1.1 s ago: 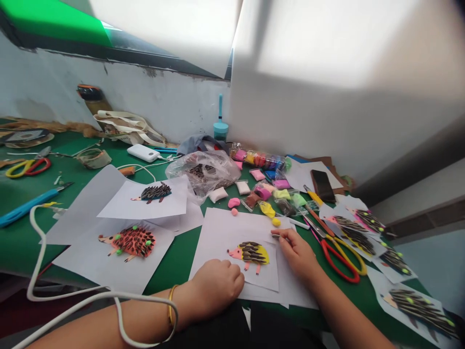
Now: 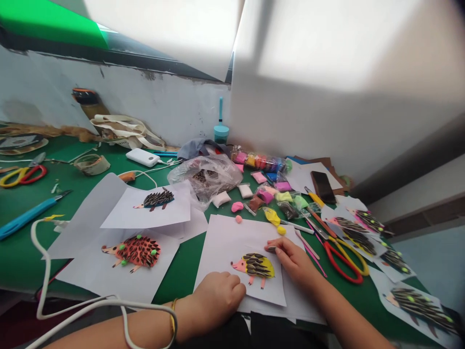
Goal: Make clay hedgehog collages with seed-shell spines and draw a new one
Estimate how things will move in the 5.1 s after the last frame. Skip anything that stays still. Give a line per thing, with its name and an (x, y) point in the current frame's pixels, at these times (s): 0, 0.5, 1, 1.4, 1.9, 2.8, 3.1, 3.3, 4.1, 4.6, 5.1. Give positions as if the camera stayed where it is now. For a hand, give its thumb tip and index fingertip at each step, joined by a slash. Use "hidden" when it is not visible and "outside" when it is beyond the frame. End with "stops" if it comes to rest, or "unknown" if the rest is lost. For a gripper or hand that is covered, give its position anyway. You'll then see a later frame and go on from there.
card with yellow clay hedgehog: (257, 269) (255, 256) (257, 255) (257, 255) (257, 255) (255, 245) stops
striped sunflower seed: (270, 249) (267, 234) (265, 245) (263, 257) (275, 239) (265, 235) (264, 234) (263, 235) (263, 235) hidden hidden
left hand: (234, 294)/(234, 298) (236, 280)/(237, 282) (248, 276)/(250, 266) (256, 260)/(256, 263) (234, 238)/(234, 236) (237, 230)/(237, 227) (237, 230)/(238, 227) (237, 230)/(238, 227) (237, 231)/(238, 225) (242, 212)/(246, 221) (229, 208)/(244, 216)
right hand: (276, 250)/(268, 250) (273, 236)/(265, 235) (275, 253)/(271, 254) (268, 261)/(262, 260) (280, 238)/(276, 238) (267, 235)/(265, 235) (267, 235)/(264, 235) (266, 235)/(264, 237) (266, 236)/(263, 236) (266, 235)/(263, 237) (270, 231)/(265, 227)

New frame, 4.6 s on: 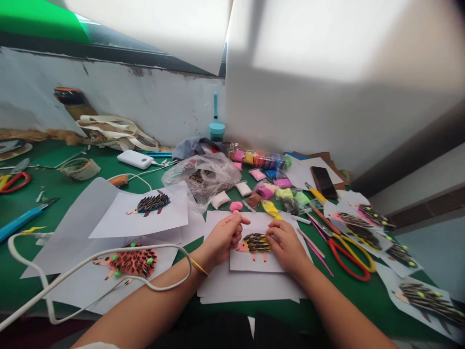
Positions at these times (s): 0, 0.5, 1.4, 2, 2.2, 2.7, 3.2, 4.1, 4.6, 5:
handful of sunflower seeds: hidden (235, 233) (227, 228) (225, 227) (225, 227) (225, 227) (226, 227) (231, 231) (234, 235) (225, 229)
striped sunflower seed: hidden hidden (279, 217) (264, 237) (264, 238) (264, 239) (264, 239) hidden hidden hidden
left hand: (243, 214)/(248, 223) (229, 210)/(245, 217) (219, 205)/(238, 209) (218, 205)/(235, 208) (218, 205)/(235, 209) (218, 205)/(236, 209) (219, 205)/(236, 209) (222, 206)/(243, 210) (225, 206)/(250, 214) (217, 205)/(235, 207)
right hand: (269, 236)/(266, 238) (273, 232)/(268, 227) (283, 222)/(277, 218) (272, 238)/(267, 239) (271, 239)/(267, 241) (270, 239)/(264, 241) (269, 239)/(263, 241) (261, 238)/(253, 236) (259, 224)/(254, 225) (278, 230)/(271, 220)

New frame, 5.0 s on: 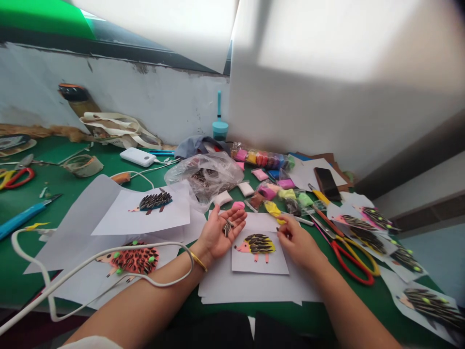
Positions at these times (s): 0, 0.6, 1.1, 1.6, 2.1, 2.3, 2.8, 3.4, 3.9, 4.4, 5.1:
striped sunflower seed: (278, 229) (269, 236) (268, 236) (267, 236) (267, 236) (267, 236) hidden hidden hidden hidden hidden
striped sunflower seed: hidden hidden hidden hidden hidden hidden hidden (268, 219) (284, 236) (275, 237) (272, 240)
left hand: (219, 204)/(238, 207) (219, 205)/(236, 208) (220, 205)/(236, 208) (220, 206)/(236, 208) (220, 206)/(236, 208) (220, 206)/(236, 208) (226, 206)/(249, 212) (225, 205)/(246, 210) (218, 206)/(235, 208) stops
right hand: (280, 231)/(274, 221) (275, 237)/(271, 239) (274, 238)/(269, 239) (274, 238)/(267, 238) (273, 238)/(267, 239) (273, 238)/(267, 239) (254, 238)/(245, 233) (274, 219)/(269, 218) (286, 231)/(282, 232) (280, 239)/(276, 239) (278, 241)/(273, 242)

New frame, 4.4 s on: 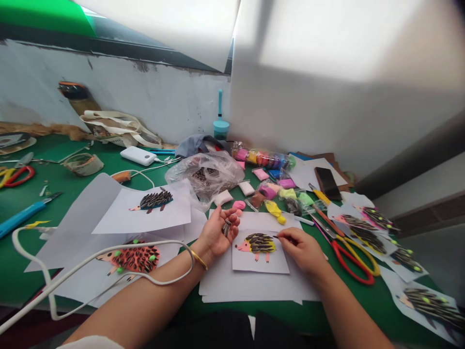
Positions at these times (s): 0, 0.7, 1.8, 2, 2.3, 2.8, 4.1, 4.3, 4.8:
handful of sunflower seeds: (227, 228) (227, 228) (227, 228) (227, 228) (226, 228) (227, 228) (237, 240) (235, 239) (225, 229)
left hand: (221, 206)/(235, 209) (222, 206)/(234, 209) (222, 206)/(235, 209) (221, 206)/(235, 209) (221, 206)/(235, 208) (222, 206)/(235, 209) (231, 207)/(254, 218) (232, 206)/(255, 216) (218, 206)/(231, 208)
right hand: (281, 238)/(277, 238) (278, 240)/(273, 241) (277, 240)/(271, 241) (281, 238)/(274, 237) (279, 243)/(276, 243) (277, 241)/(271, 242) (241, 231)/(238, 233) (266, 225)/(256, 219) (283, 243)/(281, 245)

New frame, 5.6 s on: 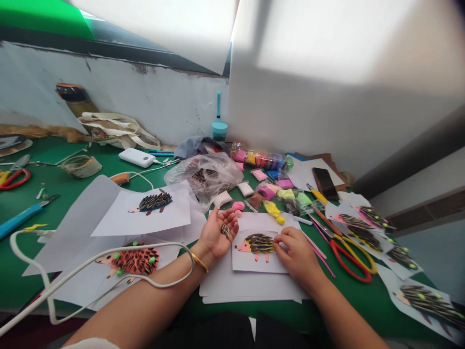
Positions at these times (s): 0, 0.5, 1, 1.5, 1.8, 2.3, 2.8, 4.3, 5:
handful of sunflower seeds: (225, 230) (225, 230) (230, 233) (233, 240) (226, 232) (226, 231) (226, 231) (233, 238) (222, 231)
striped sunflower seed: hidden hidden hidden hidden (275, 222) (277, 247) (273, 247) hidden hidden
left hand: (219, 207)/(231, 209) (219, 207)/(231, 210) (222, 207)/(238, 211) (227, 207)/(247, 215) (217, 205)/(235, 209) (217, 206)/(233, 210) (218, 206)/(233, 210) (225, 206)/(244, 213) (217, 207)/(231, 209)
right hand: (277, 243)/(274, 245) (276, 242)/(274, 245) (266, 243)/(261, 244) (237, 230)/(233, 231) (279, 226)/(274, 222) (281, 249)/(278, 249) (278, 247)/(274, 248) (249, 246)/(241, 243) (277, 230)/(274, 229)

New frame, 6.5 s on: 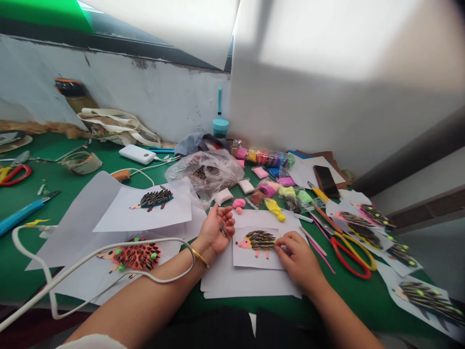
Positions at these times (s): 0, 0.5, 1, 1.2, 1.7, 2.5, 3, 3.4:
handful of sunflower seeds: (223, 229) (223, 229) (234, 237) (233, 237) (232, 236) (227, 232) stops
striped sunflower seed: hidden hidden hidden hidden (271, 215) (279, 240) stops
left hand: (218, 205)/(230, 208) (218, 204)/(229, 208) (226, 203)/(244, 209) (225, 203)/(246, 208) (225, 202)/(244, 207) (219, 203)/(233, 206) stops
right hand: (277, 245)/(274, 248) (278, 247)/(276, 244) (248, 241)/(238, 238) (234, 234)/(230, 235) (275, 218)/(268, 218) (287, 242)/(281, 242) (285, 242)/(281, 243) (282, 243)/(277, 243)

